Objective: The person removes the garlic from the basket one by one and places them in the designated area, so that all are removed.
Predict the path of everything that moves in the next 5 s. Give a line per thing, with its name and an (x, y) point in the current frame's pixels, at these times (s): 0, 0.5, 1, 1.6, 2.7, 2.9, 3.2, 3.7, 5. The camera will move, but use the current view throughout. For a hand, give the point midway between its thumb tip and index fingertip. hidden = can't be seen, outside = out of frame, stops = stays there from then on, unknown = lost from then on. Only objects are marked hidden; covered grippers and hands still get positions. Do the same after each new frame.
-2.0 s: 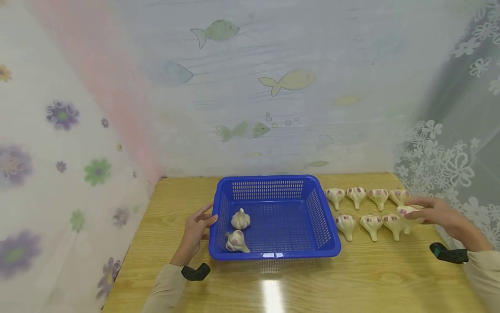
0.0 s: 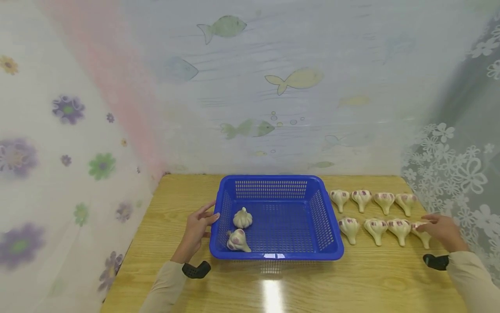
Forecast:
right hand: (417, 222) (418, 219) (418, 218) (425, 215) (364, 197) (353, 197) (335, 197) (309, 203) (269, 215)

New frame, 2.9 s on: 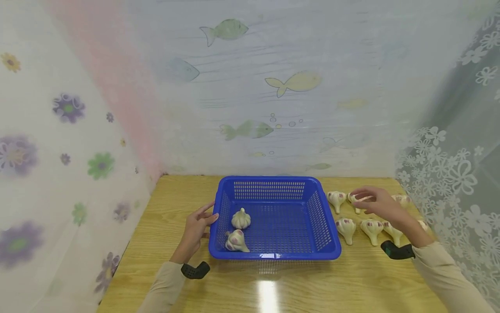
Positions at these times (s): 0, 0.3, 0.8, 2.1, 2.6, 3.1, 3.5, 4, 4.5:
right hand: (349, 197) (332, 198) (307, 204) (268, 216) (257, 218) (246, 225) (237, 230) (230, 238) (232, 242)

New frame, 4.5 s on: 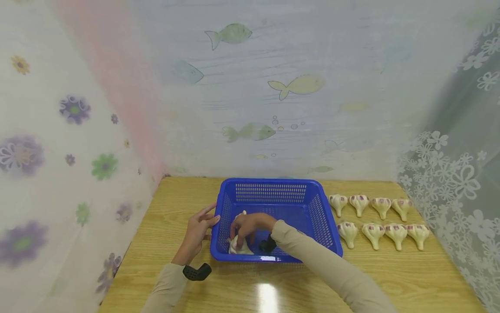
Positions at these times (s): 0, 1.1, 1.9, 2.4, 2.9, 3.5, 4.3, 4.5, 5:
white garlic bulb: (240, 246) (254, 238) (267, 232) (275, 228) (286, 223) (300, 219) (323, 218) (329, 219) (352, 230)
right hand: (233, 244) (246, 235) (259, 229) (267, 225) (278, 218) (294, 213) (319, 211) (326, 213) (349, 221)

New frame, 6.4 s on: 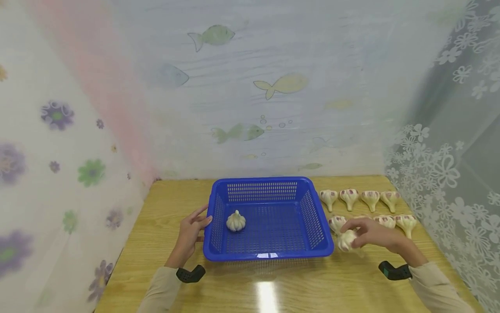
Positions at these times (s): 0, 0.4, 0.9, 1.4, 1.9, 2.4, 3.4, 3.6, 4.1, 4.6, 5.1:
right hand: (343, 237) (340, 245) (341, 249) (344, 248) (343, 246) (342, 240) (300, 207) (290, 205) (271, 205) (255, 209) (242, 210)

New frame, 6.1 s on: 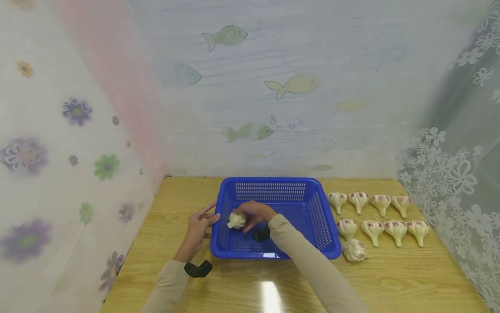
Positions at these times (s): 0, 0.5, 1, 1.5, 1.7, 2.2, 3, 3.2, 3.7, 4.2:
white garlic bulb: (237, 220) (239, 218) (257, 215) (277, 208) (288, 208) (311, 207) (344, 220) (352, 225) (367, 236) hidden
right hand: (232, 216) (234, 212) (250, 208) (272, 202) (281, 201) (306, 200) (342, 210) (350, 215) (365, 224) unknown

